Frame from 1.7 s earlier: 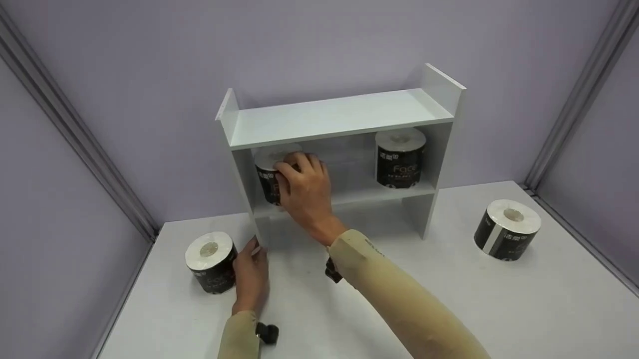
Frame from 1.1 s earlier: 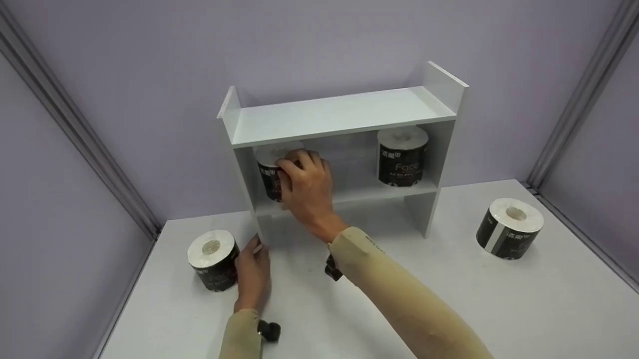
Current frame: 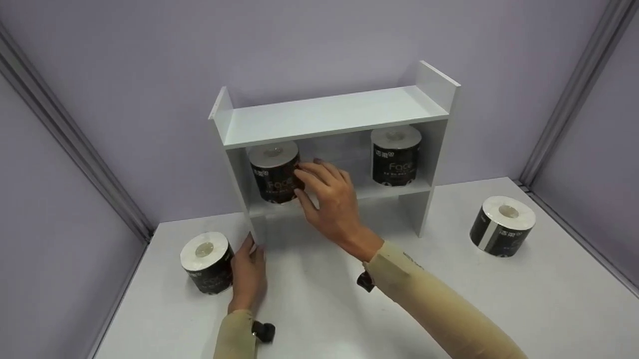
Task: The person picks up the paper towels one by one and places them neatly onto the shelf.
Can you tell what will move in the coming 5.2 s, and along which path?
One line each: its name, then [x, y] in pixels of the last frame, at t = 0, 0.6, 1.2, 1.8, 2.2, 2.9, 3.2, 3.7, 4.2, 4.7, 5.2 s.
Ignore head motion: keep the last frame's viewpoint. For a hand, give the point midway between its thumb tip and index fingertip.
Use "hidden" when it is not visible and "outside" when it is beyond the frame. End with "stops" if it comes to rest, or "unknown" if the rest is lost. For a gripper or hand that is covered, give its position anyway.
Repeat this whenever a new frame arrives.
right hand: [296, 179] [317, 189] [347, 188] [388, 185] [404, 184] [432, 192] [439, 192] [464, 194] [480, 192] [493, 194] [503, 194]

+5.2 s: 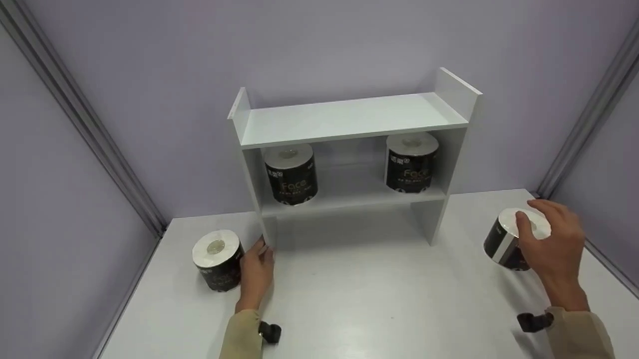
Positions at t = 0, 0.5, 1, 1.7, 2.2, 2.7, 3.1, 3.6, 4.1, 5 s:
right hand: [521, 207] [525, 211] [527, 218] [517, 226] [512, 229] [512, 231] [517, 234] stops

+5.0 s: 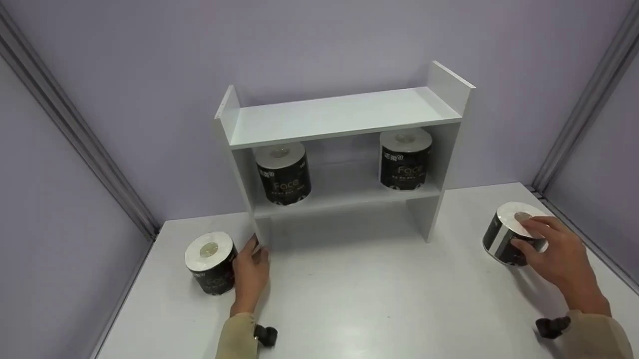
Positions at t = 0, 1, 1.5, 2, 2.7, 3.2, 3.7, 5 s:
paper roll in black wrapper: [515, 233] [513, 228] [511, 226] [509, 226] [506, 225] [505, 224] [504, 223] [497, 221]
right hand: [514, 230] [515, 226] [511, 223] [510, 222] [506, 222] [505, 221] [503, 219] [497, 219]

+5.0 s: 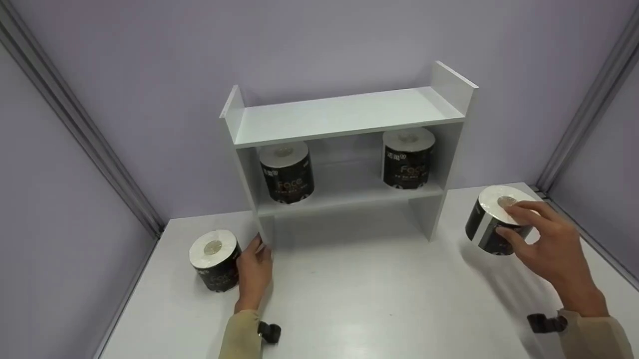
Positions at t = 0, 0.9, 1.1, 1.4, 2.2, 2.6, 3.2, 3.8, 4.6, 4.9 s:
paper roll in black wrapper: [500, 220] [495, 215] [499, 214] [504, 215] [496, 211] [494, 206] [495, 200] [492, 195] [482, 188] [480, 189]
right hand: [500, 219] [498, 214] [503, 214] [507, 214] [500, 209] [499, 204] [499, 198] [497, 192] [484, 188] [480, 190]

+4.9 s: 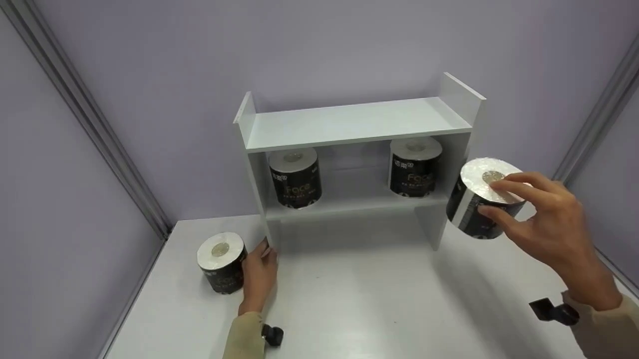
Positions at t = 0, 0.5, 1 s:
right hand: [487, 199] [480, 195] [476, 190]

